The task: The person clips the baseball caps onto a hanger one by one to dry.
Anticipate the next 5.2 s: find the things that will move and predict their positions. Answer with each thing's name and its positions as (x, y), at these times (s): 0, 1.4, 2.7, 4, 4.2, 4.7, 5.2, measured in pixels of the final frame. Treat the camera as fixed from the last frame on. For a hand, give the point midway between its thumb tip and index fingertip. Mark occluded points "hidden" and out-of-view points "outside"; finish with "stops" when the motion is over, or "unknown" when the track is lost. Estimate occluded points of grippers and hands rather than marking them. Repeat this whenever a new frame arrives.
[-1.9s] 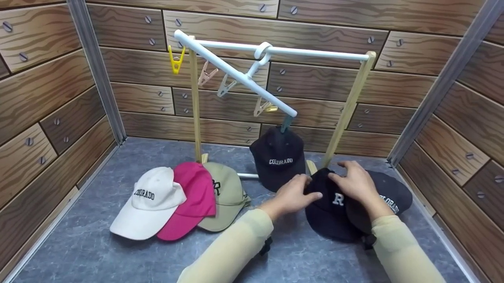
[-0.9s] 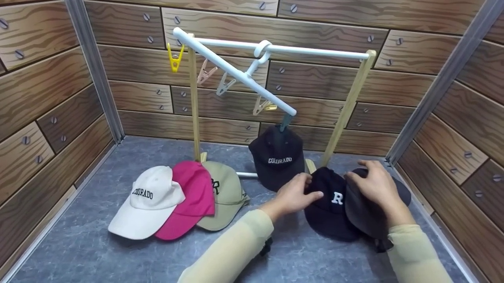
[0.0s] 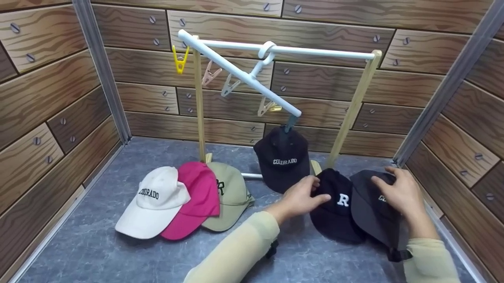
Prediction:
left hand: (330, 191) (352, 196) (371, 206) (370, 207) (369, 205) (365, 198) (363, 195)
right hand: (383, 175) (401, 183) (408, 186) (416, 189) (418, 187) (411, 184) (411, 182)

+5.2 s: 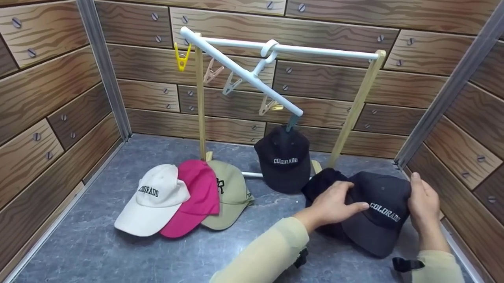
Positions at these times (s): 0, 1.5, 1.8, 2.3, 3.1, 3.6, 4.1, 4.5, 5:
dark gray COLORADO baseball cap: (376, 212) (354, 213) (348, 213) (340, 213) (329, 211) (322, 211) (317, 210) (311, 210) (305, 207)
left hand: (364, 196) (350, 179) (347, 180) (342, 182) (334, 182) (325, 184) (319, 184) (314, 182) (309, 179)
right hand: (412, 184) (385, 180) (379, 180) (370, 178) (355, 175) (347, 175) (340, 173) (336, 173) (331, 171)

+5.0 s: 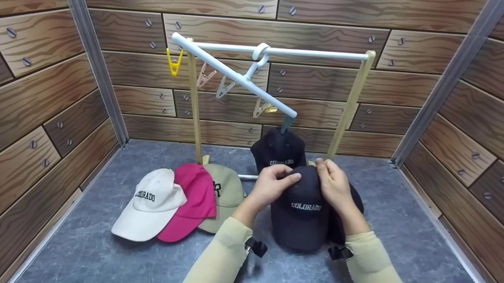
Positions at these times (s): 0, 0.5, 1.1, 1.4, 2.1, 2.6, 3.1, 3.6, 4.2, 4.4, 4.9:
dark gray COLORADO baseball cap: (301, 208) (289, 204) (279, 198) (276, 198) (280, 197) (278, 194) (275, 191) (272, 187) (266, 177) (265, 174) (262, 169)
left hand: (305, 180) (295, 173) (286, 169) (282, 167) (286, 168) (285, 165) (282, 163) (278, 158) (271, 148) (270, 145) (268, 140)
right hand: (327, 171) (315, 167) (304, 169) (301, 171) (300, 169) (299, 166) (296, 163) (292, 159) (286, 151) (285, 148) (283, 143)

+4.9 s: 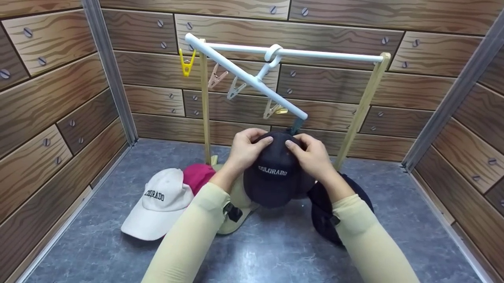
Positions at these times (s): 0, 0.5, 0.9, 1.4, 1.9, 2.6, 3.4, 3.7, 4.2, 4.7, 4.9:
dark gray COLORADO baseball cap: (272, 171) (271, 168) (271, 167) (268, 165) (267, 164) (266, 165) (265, 166) stops
left hand: (278, 142) (277, 140) (278, 138) (275, 136) (274, 136) (273, 137) (272, 138) (271, 138) (271, 138) (269, 137) (267, 136)
right hand: (293, 145) (292, 143) (291, 136) (288, 126) (285, 119) (280, 117) (281, 117) (282, 117) stops

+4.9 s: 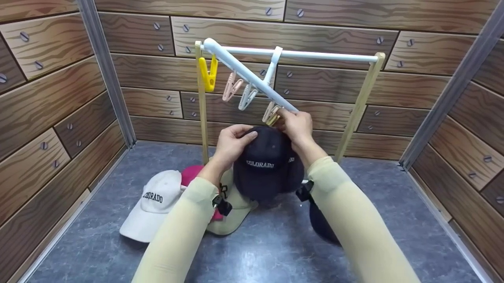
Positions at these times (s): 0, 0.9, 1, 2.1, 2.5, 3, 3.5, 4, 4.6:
dark gray COLORADO baseball cap: (260, 164) (260, 161) (260, 161) (265, 159) (267, 159) (270, 161) (274, 163) stops
light blue hanger with clips: (256, 80) (264, 78) (265, 78) (270, 77) (266, 78) stops
right hand: (283, 118) (284, 119) (284, 119) (287, 120) (287, 121) (287, 123) (287, 125) (288, 131) (290, 137)

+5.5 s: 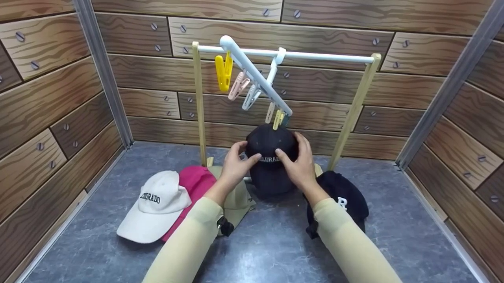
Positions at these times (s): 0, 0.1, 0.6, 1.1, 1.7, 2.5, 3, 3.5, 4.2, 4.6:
left hand: (261, 152) (260, 153) (261, 160) (262, 168) (266, 175) (271, 184) (273, 189) (281, 196) (291, 202) (303, 203)
right hand: (293, 144) (293, 146) (296, 152) (297, 160) (298, 167) (301, 174) (301, 179) (302, 181) (308, 180) (313, 178)

